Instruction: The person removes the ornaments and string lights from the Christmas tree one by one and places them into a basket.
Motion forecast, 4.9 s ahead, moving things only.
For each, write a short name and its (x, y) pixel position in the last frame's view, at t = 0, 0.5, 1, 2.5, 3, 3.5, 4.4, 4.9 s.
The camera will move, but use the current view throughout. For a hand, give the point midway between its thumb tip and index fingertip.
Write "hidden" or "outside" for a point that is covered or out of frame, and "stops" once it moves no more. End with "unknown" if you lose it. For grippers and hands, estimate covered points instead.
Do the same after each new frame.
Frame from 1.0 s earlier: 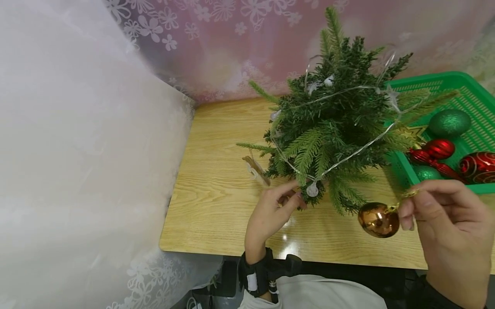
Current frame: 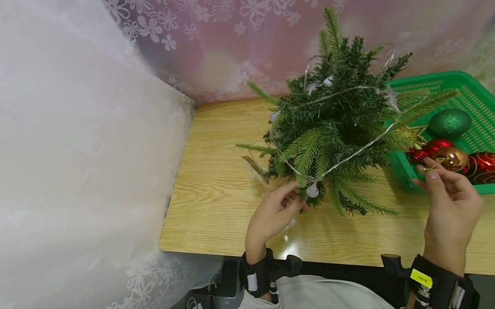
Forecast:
shiny gold ball ornament: (450, 160) (438, 170) (430, 176) stops
left hand: (307, 191) (308, 192) (309, 191) (319, 201) (338, 195) (347, 192) (357, 183) (358, 184)
right hand: (429, 170) (421, 174) (418, 174) (434, 170) (414, 172) (426, 173) (438, 171) (352, 194)

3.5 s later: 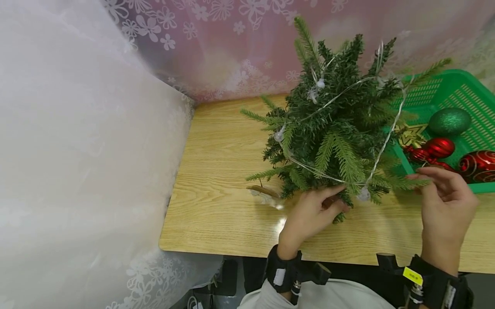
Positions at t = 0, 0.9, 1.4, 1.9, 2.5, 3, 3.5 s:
flat brown and white ornament: (266, 197) (266, 197) (266, 197) (266, 197) (262, 203) (267, 207) (250, 216)
left hand: (347, 192) (357, 183) (358, 184) (359, 190) stops
right hand: (426, 173) (439, 170) (353, 195) (285, 206) (271, 206) (271, 203) (266, 206)

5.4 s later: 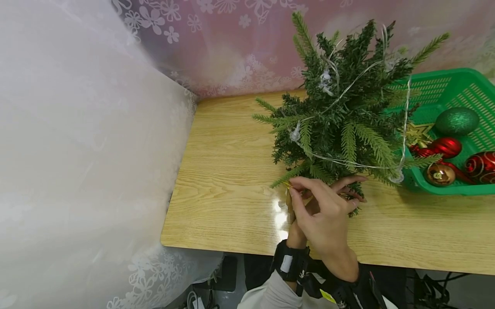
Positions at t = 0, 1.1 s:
flat brown and white ornament: (289, 204) (275, 202)
right hand: (295, 186) (280, 180)

